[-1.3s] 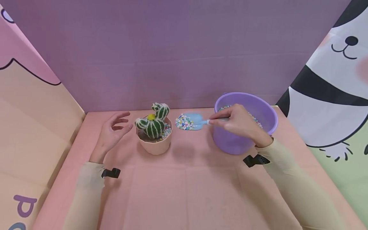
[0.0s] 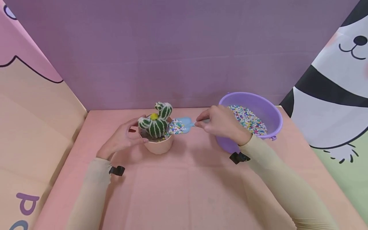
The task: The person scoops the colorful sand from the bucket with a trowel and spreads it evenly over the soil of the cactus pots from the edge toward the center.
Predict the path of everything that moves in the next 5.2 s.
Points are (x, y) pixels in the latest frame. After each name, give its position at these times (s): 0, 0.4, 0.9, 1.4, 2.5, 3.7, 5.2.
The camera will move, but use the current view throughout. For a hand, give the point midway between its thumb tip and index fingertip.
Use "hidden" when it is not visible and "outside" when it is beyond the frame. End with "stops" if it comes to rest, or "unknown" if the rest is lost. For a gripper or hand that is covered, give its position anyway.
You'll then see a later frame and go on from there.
left hand: (155, 127) (155, 128) (159, 130) (160, 128) (162, 130) (165, 131) (165, 131)

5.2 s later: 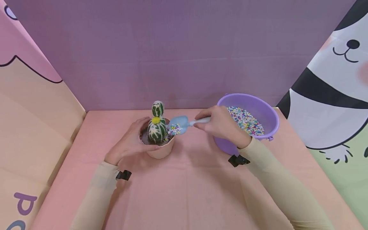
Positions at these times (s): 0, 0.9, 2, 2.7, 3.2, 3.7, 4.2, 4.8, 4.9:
light blue plastic trowel: (185, 124) (184, 122) (183, 120) (182, 121) (186, 124) (188, 119) (193, 117) (205, 117) (206, 116)
left hand: (164, 132) (166, 133) (164, 132) (165, 132) (165, 132) (158, 125) (154, 120) (166, 124) (167, 124)
right hand: (201, 122) (199, 124) (199, 124) (199, 126) (203, 127) (203, 125) (211, 122) (222, 122) (223, 122)

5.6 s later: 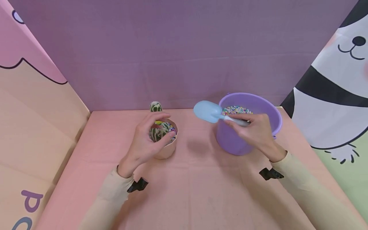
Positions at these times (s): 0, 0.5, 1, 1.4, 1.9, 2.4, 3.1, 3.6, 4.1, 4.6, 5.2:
light blue plastic trowel: (216, 114) (223, 112) (230, 109) (237, 108) (248, 110) (254, 116) (264, 122) (251, 120) (248, 122) (251, 119) (254, 118)
left hand: (180, 125) (191, 128) (202, 130) (215, 136) (221, 132) (230, 128) (234, 124) stops
right hand: (232, 120) (238, 118) (246, 116) (252, 115) (263, 116) (269, 119) (274, 123) (262, 122) (257, 122) (261, 121) (271, 121)

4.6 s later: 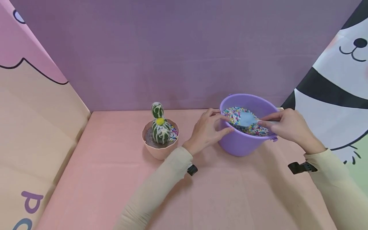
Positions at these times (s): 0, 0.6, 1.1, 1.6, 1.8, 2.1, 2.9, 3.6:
light blue plastic trowel: (252, 120) (256, 119) (256, 119) (254, 119) (253, 119) (252, 118) (248, 118) (240, 117)
left hand: (236, 125) (236, 125) (236, 124) (233, 122) (232, 122) (229, 122) (219, 117) (200, 114)
right hand: (263, 122) (272, 122) (272, 122) (271, 123) (270, 123) (270, 122) (265, 122) (257, 121)

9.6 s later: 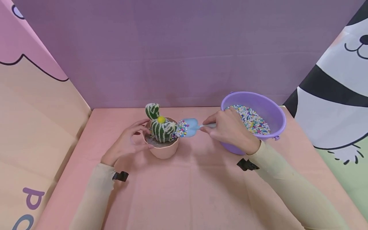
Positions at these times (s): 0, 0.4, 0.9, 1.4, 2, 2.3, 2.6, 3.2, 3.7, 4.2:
left hand: (159, 140) (160, 140) (161, 138) (161, 143) (162, 146) (160, 144) (159, 144) (159, 147) stops

